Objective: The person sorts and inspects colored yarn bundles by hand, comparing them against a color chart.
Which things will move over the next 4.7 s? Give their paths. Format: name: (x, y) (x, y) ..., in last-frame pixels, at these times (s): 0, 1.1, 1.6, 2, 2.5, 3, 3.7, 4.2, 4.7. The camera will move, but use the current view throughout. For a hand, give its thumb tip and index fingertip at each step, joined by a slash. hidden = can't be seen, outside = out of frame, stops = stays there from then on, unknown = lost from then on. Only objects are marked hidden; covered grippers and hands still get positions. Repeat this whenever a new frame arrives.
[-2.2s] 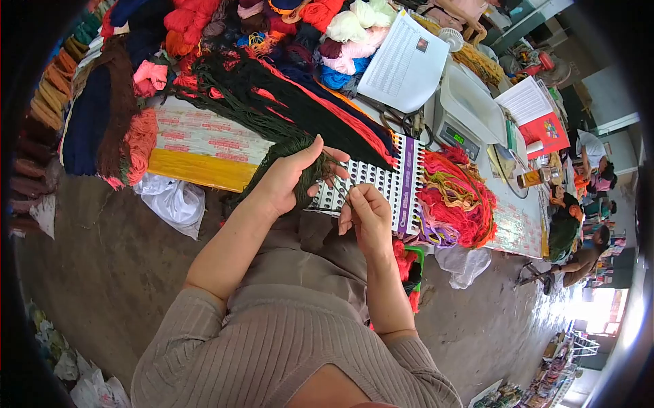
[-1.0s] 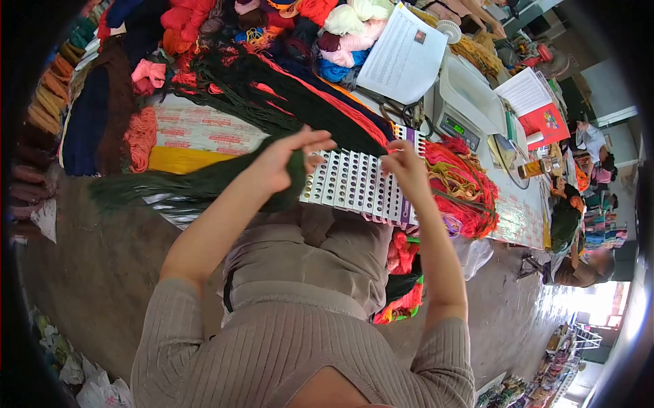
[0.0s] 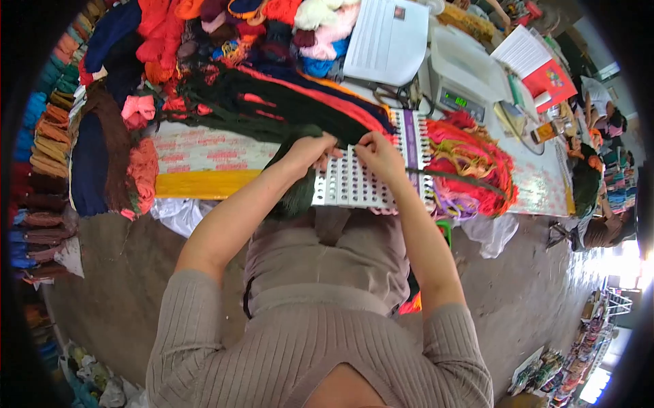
dark green yarn bundle: (292, 168) (313, 170) (213, 165) (285, 170) (294, 166) (283, 157) stops
small bunch of dark green strands: (450, 176) (423, 175) (286, 117) hidden hidden hidden hidden hidden hidden
left hand: (334, 138)/(335, 147) (356, 149)/(362, 142) (201, 83)/(206, 89) (321, 146)/(339, 147) (302, 134)/(335, 135) (290, 127)/(325, 129) stops
right hand: (359, 149)/(364, 146) (369, 146)/(372, 139) (352, 157)/(362, 145) (325, 172)/(325, 166) (350, 173)/(344, 177) (364, 170)/(357, 183) (361, 171)/(353, 183) stops

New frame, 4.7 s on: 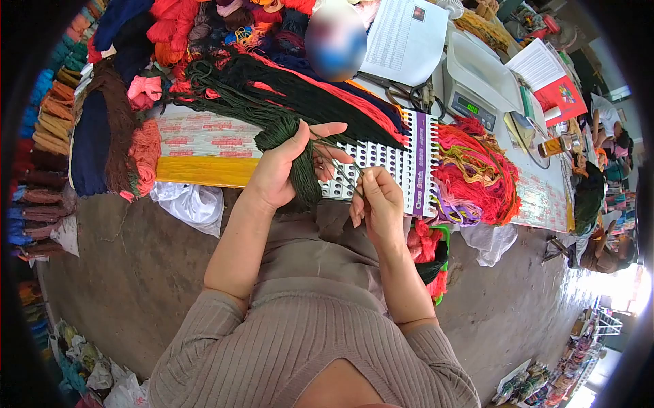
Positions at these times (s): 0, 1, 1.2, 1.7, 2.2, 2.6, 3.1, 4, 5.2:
dark green yarn bundle: (290, 153) (184, 193) (264, 167) (331, 174) (329, 147) (313, 145) (328, 164) (295, 165) (292, 152)
small bunch of dark green strands: (347, 169) (564, 194) (479, 156) (446, 193) (425, 178) (434, 189) (429, 185) hidden hidden
left hand: (304, 118)/(342, 127) (137, 142)/(156, 118) (290, 117)/(311, 115) (366, 136)/(367, 148) (373, 145)/(373, 154) (358, 134)/(355, 152) (368, 143)/(377, 135) (338, 148)/(355, 150) (306, 125)/(338, 124)
right hand: (370, 172)/(359, 183) (582, 191)/(584, 181) (441, 153)/(444, 142) (384, 144)/(381, 148) (381, 142)/(381, 146) (378, 147)/(384, 146) (386, 147)/(390, 141) (339, 169)/(339, 166) (375, 177)/(366, 184)

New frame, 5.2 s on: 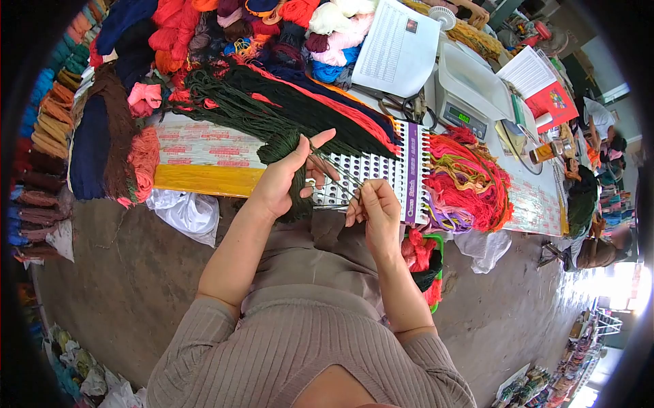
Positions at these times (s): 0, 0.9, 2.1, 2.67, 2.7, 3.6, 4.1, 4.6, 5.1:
dark green yarn bundle: (288, 161) (289, 165) (198, 181) (339, 184) (339, 184) (313, 171) (315, 162) (202, 133) (311, 172)
small bunch of dark green strands: (341, 177) (342, 185) (550, 208) (445, 205) (445, 205) (431, 196) (423, 192) (302, 125) hidden
left hand: (302, 135)/(333, 135) (303, 134)/(336, 137) (162, 122)/(182, 102) (372, 152)/(375, 164) (373, 155)/(375, 164) (352, 132)/(353, 137) (362, 137)/(358, 147) (234, 98)/(238, 109) (333, 146)/(359, 153)
right hand: (368, 186)/(360, 192) (355, 194)/(349, 203) (552, 205)/(553, 198) (386, 159)/(383, 162) (386, 158)/(383, 161) (379, 161)/(387, 156) (380, 163)/(388, 154) (376, 163)/(383, 155) (355, 181)/(350, 183)

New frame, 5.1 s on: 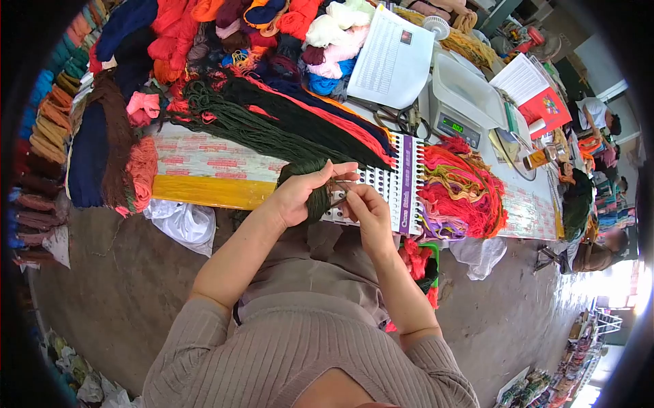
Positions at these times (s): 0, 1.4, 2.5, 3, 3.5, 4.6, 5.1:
dark green yarn bundle: (309, 186) (297, 180) (259, 202) (172, 198) (340, 197) (323, 168) (346, 177)
stack of white perforated yarn cards: (380, 192) (380, 192) (380, 192) (380, 192) (393, 197) (380, 195) (384, 194)
small bunch of dark green strands: hidden (337, 191) (378, 209) (545, 211) (447, 217) (433, 210) (430, 208)
left hand: (329, 160)/(355, 166) (310, 150)/(341, 165) (207, 146)/(211, 157) (116, 142)/(133, 114) (371, 157)/(376, 171) (373, 161)/(370, 171) (383, 169)/(388, 167)
right hand: (352, 194)/(346, 196) (355, 202)/(346, 206) (488, 214)/(475, 205) (562, 220)/(561, 211) (391, 173)/(389, 179) (385, 176)/(392, 172) (395, 173)/(400, 169)

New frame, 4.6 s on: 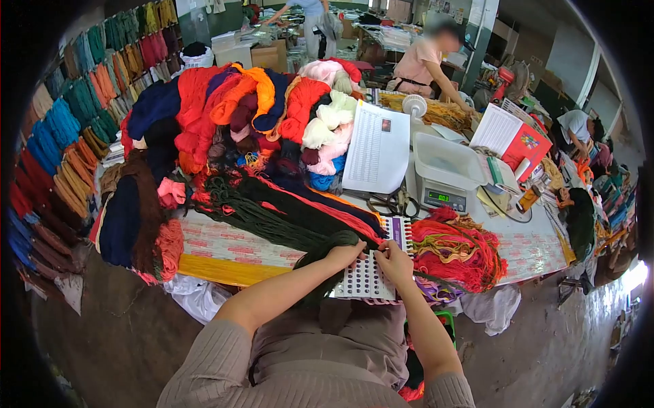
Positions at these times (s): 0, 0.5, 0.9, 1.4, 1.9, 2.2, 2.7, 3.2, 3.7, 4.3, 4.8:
dark green yarn bundle: (325, 253) (343, 258) (266, 250) (277, 271) (304, 267) (299, 263) (299, 262) (297, 263) (296, 264) (280, 282) (196, 271)
small bunch of dark green strands: (424, 275) (421, 274) (324, 225) hidden hidden hidden hidden hidden hidden hidden hidden
small bunch of dark green strands: hidden hidden hidden hidden (334, 274) (336, 274) (336, 275) (335, 273) (335, 273) (365, 279) (511, 308)
left hand: (366, 243)/(365, 252) (373, 248)/(379, 245) (268, 195)/(272, 192) (316, 250)/(330, 250) (313, 245)/(339, 250) (309, 242)/(332, 246) (309, 242)/(332, 246) (305, 241)/(330, 247) (306, 242)/(331, 250) (256, 240)/(265, 253) (145, 219)/(159, 203)
right hand: (377, 253)/(384, 249) (386, 250)/(390, 245) (374, 257)/(382, 247) (347, 270)/(346, 267) (349, 277)/(343, 283) (356, 276)/(349, 283) (354, 278)/(350, 286) (354, 279)/(348, 287) (354, 279)/(348, 287) (427, 269)/(418, 267) (561, 280)/(558, 279)

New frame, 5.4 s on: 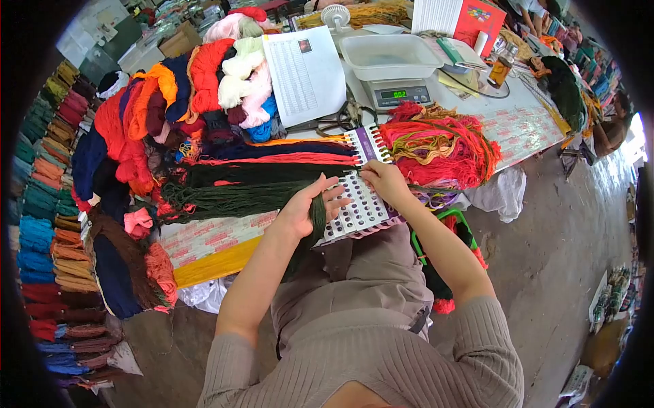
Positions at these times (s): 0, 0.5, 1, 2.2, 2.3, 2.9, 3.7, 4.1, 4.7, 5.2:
dark green yarn bundle: (317, 212) (311, 206) (299, 212) (221, 235) (213, 241) (288, 239) (254, 231) (256, 230) (260, 232) (261, 233)
stack of white perforated yarn cards: (358, 199) (357, 199) (350, 199) (336, 206) (335, 206) (356, 191) stops
small bunch of dark green strands: (424, 190) (423, 187) (416, 186) (274, 182) (265, 183) hidden hidden hidden hidden hidden
left hand: (321, 175)/(337, 180) (345, 175)/(349, 179) (327, 170)/(330, 173) (185, 173)/(191, 174) (177, 178)/(183, 180) (291, 211)/(311, 199) (252, 207)/(279, 196) (254, 208)/(282, 197) (258, 208)/(288, 202) (261, 211)/(291, 207)
right hand: (364, 175)/(364, 175) (359, 173)/(361, 173) (353, 177)/(360, 169) (349, 185)/(353, 170) (350, 186)/(353, 171) (308, 234)/(310, 231) (319, 217)/(317, 226) (321, 217)/(319, 226) (327, 215)/(324, 225) (331, 215)/(327, 221)

